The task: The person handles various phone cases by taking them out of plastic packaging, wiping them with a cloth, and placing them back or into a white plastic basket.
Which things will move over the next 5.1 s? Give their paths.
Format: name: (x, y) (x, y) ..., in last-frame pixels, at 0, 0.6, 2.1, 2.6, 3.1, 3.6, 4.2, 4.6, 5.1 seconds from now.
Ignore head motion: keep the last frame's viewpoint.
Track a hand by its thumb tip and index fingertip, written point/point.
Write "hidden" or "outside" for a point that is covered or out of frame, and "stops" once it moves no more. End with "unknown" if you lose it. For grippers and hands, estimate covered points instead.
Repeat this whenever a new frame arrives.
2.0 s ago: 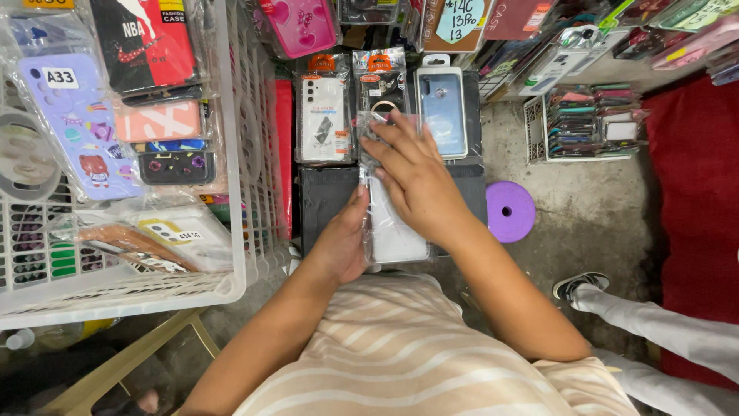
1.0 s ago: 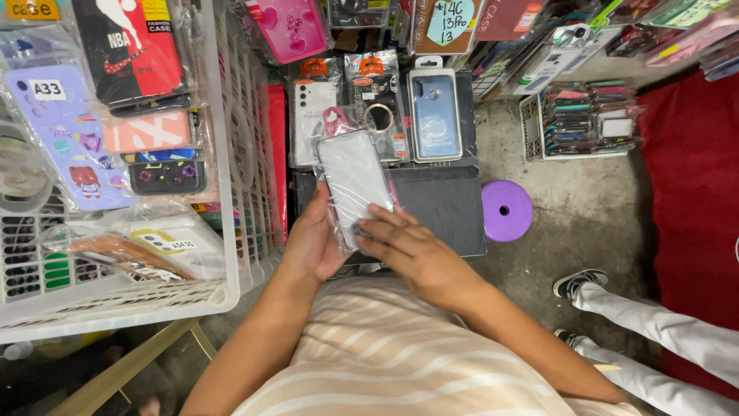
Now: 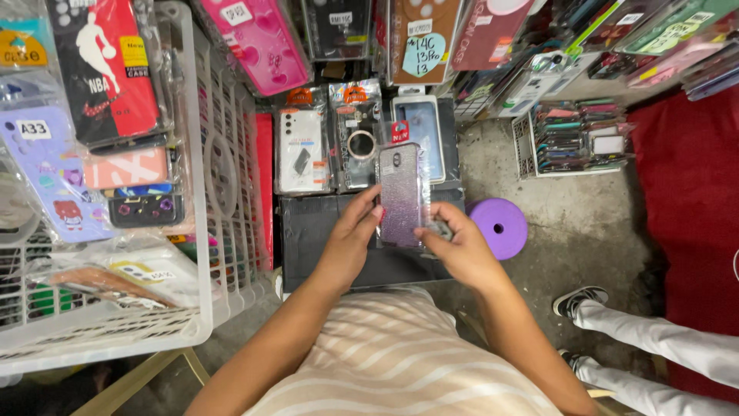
purple glitter phone case in plastic sleeve: (402, 191) (429, 143) (413, 132) stops
red and black NBA phone case in plastic sleeve: (106, 67) (106, 67) (106, 67) (106, 67) (97, 29) (100, 37) (128, 98) (194, 218) (211, 220)
small grey cloth: (438, 231) (467, 174) (433, 154) (228, 125) (69, 51) (65, 62) (121, 131) (216, 209) (115, 195)
left hand: (378, 210)/(381, 186) (424, 184)/(419, 165) (326, 257)/(349, 219) outside outside outside outside outside/(8, 142) outside/(96, 145)
right hand: (415, 234)/(416, 223) (456, 170)/(451, 160) (425, 156)/(426, 142) (205, 121)/(194, 90) (16, 55)/(46, 2) (21, 72)/(34, 25) (83, 138)/(83, 93) (197, 235)/(181, 198) (121, 167)/(102, 145)

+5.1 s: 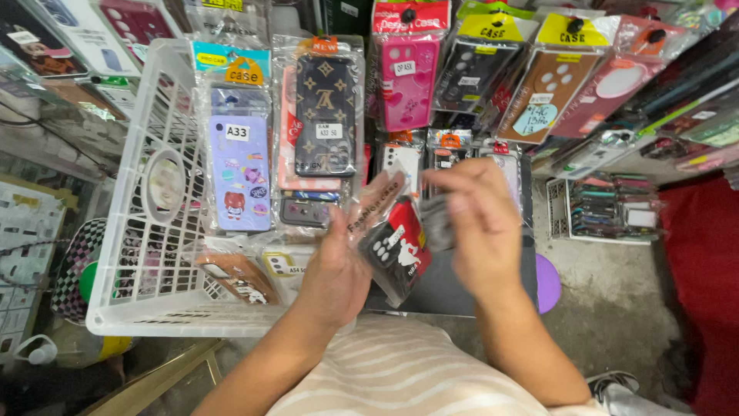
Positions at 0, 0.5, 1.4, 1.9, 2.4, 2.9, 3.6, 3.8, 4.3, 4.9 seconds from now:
red and black NBA phone case in plastic sleeve: (393, 243) (404, 251) (424, 265) (416, 240) (408, 263) (396, 242) (391, 230) (390, 230) (385, 232) (401, 224)
small grey cloth: (436, 222) (450, 208) (471, 185) (469, 167) (392, 214) hidden hidden hidden hidden hidden
left hand: (326, 210)/(382, 181) (370, 214)/(409, 196) (365, 204)/(416, 189) (391, 227)/(409, 204) (363, 206)/(405, 197) (354, 208)/(398, 211) (347, 207)/(396, 202) (347, 204)/(397, 200) (343, 199)/(392, 193) (368, 202)/(409, 187)
right hand: (450, 203)/(433, 187) (383, 223)/(361, 189) (437, 176)/(436, 167) (488, 159)/(483, 123) (391, 230)/(388, 207) (400, 277)/(372, 259) (414, 344)/(384, 332) (420, 351)/(395, 336) (468, 308)/(449, 297) (424, 314)/(422, 271)

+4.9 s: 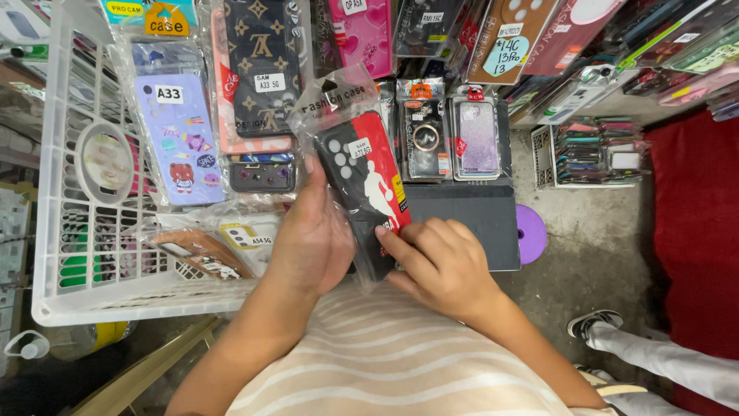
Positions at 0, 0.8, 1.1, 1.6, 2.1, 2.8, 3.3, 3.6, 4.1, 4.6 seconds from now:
red and black NBA phone case in plastic sleeve: (364, 185) (406, 208) (399, 213) (380, 228) (375, 229) (387, 235) (393, 249) (388, 242) (376, 228) (380, 229)
small grey cloth: hidden (462, 256) (480, 179) (334, 192) (372, 154) (420, 130) (338, 198) (353, 219) (382, 261) (405, 289)
left hand: (307, 158)/(360, 138) (367, 186)/(359, 122) (376, 199)/(365, 128) (379, 213)/(377, 143) (373, 243)/(386, 153) (331, 175)/(379, 141) (317, 158)/(375, 141) (312, 159)/(367, 137) (304, 161)/(353, 134) (305, 161)/(352, 135)
right hand: (389, 278)/(381, 232) (459, 230)/(440, 203) (489, 186)/(495, 158) (354, 222)/(330, 206) (383, 178)/(371, 158) (441, 139)/(439, 118) (380, 224)/(347, 222) (395, 255)/(365, 256) (417, 303)/(398, 303) (441, 323)/(427, 330)

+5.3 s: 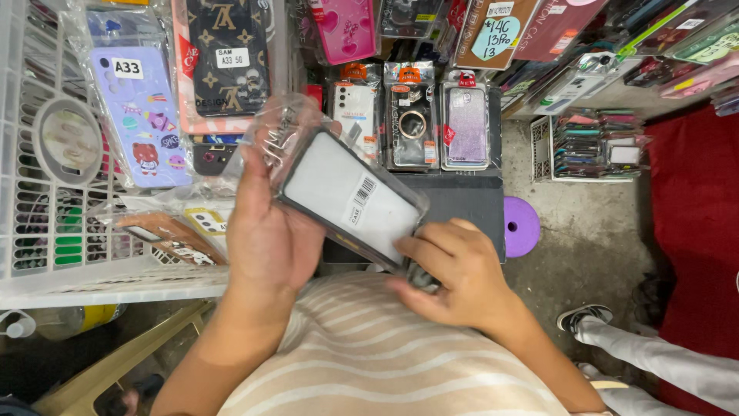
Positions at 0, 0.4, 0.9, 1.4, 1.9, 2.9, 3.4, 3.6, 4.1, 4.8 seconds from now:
red and black NBA phone case in plastic sleeve: (349, 196) (400, 176) (420, 144) (411, 121) (409, 124) (382, 103) stops
dark LV monogram phone case in plastic sleeve: (229, 44) (229, 44) (229, 44) (229, 44) (229, 44) (229, 44) (193, 17) (200, 26) (247, 80) (267, 192)
small grey cloth: (421, 276) (443, 237) (458, 208) hidden hidden (274, 76) (244, 61) (254, 71) (297, 149) (353, 143)
left hand: (241, 145)/(289, 101) (371, 176)/(344, 114) (404, 201)/(387, 165) (392, 162)/(384, 146) (394, 164)/(384, 150) (12, 84)/(24, 32) (49, 105)/(78, 53) (30, 95)/(82, 61) (41, 125)/(69, 67) (210, 150)/(214, 76)
right hand: (404, 284)/(398, 251) (432, 240)/(435, 216) (446, 179)/(441, 168) (426, 148)/(429, 141) (423, 153)/(432, 143) (235, 60)/(239, 44) (201, 66)/(212, 47) (210, 71)/(219, 48) (273, 124)/(269, 95) (329, 160)/(321, 133)

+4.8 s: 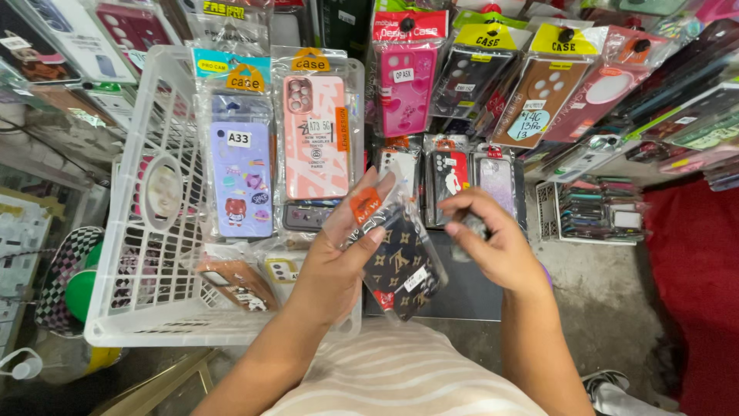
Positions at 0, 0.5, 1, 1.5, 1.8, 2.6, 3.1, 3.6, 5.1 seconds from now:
dark LV monogram phone case in plastic sleeve: (396, 260) (388, 269) (380, 278) (402, 273) (403, 275) (397, 247) (394, 259) (375, 244) (352, 223)
small grey cloth: (468, 223) (426, 233) (369, 246) (410, 204) (440, 185) (466, 175) (359, 193) (344, 231) (458, 270)
left hand: (383, 232)/(379, 176) (389, 276)/(394, 227) (382, 266)/(394, 216) (396, 257)/(395, 194) (389, 248)/(384, 179) (394, 246)/(395, 197) (349, 214)/(400, 207) (314, 205)/(375, 199) (328, 205)/(369, 191)
right hand: (445, 235)/(439, 214) (330, 254)/(319, 227) (372, 214)/(343, 190) (431, 184)/(413, 145) (461, 147)/(451, 125) (494, 138)/(481, 120) (384, 225)/(355, 196) (381, 270)/(346, 250) (455, 271)/(452, 263)

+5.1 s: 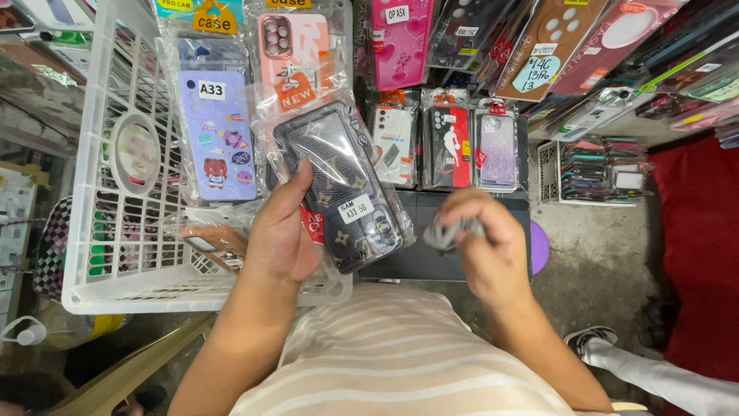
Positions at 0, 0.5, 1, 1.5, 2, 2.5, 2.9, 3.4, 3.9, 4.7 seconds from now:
dark LV monogram phone case in plastic sleeve: (338, 185) (388, 178) (382, 199) (395, 218) (425, 242) (477, 255) (491, 257) (479, 233) (465, 236) (434, 216)
small grey cloth: (450, 233) (461, 242) (440, 233) (413, 221) (426, 224) (505, 193) (515, 189) (513, 198) (471, 184) (450, 259)
left hand: (305, 162)/(353, 147) (347, 177)/(339, 128) (368, 194)/(356, 143) (401, 213)/(397, 161) (442, 241)/(456, 201) (476, 260)/(477, 202) (482, 238)/(477, 192) (472, 219)/(480, 199) (443, 213)/(460, 209) (411, 201)/(436, 203)
right hand: (447, 234)/(444, 225) (425, 247)/(435, 231) (414, 251)/(413, 238) (419, 227)/(417, 202) (427, 216)/(417, 187) (511, 186)/(511, 162) (515, 183)/(505, 173) (500, 194)/(501, 185) (475, 201)/(477, 170) (473, 264)/(449, 250)

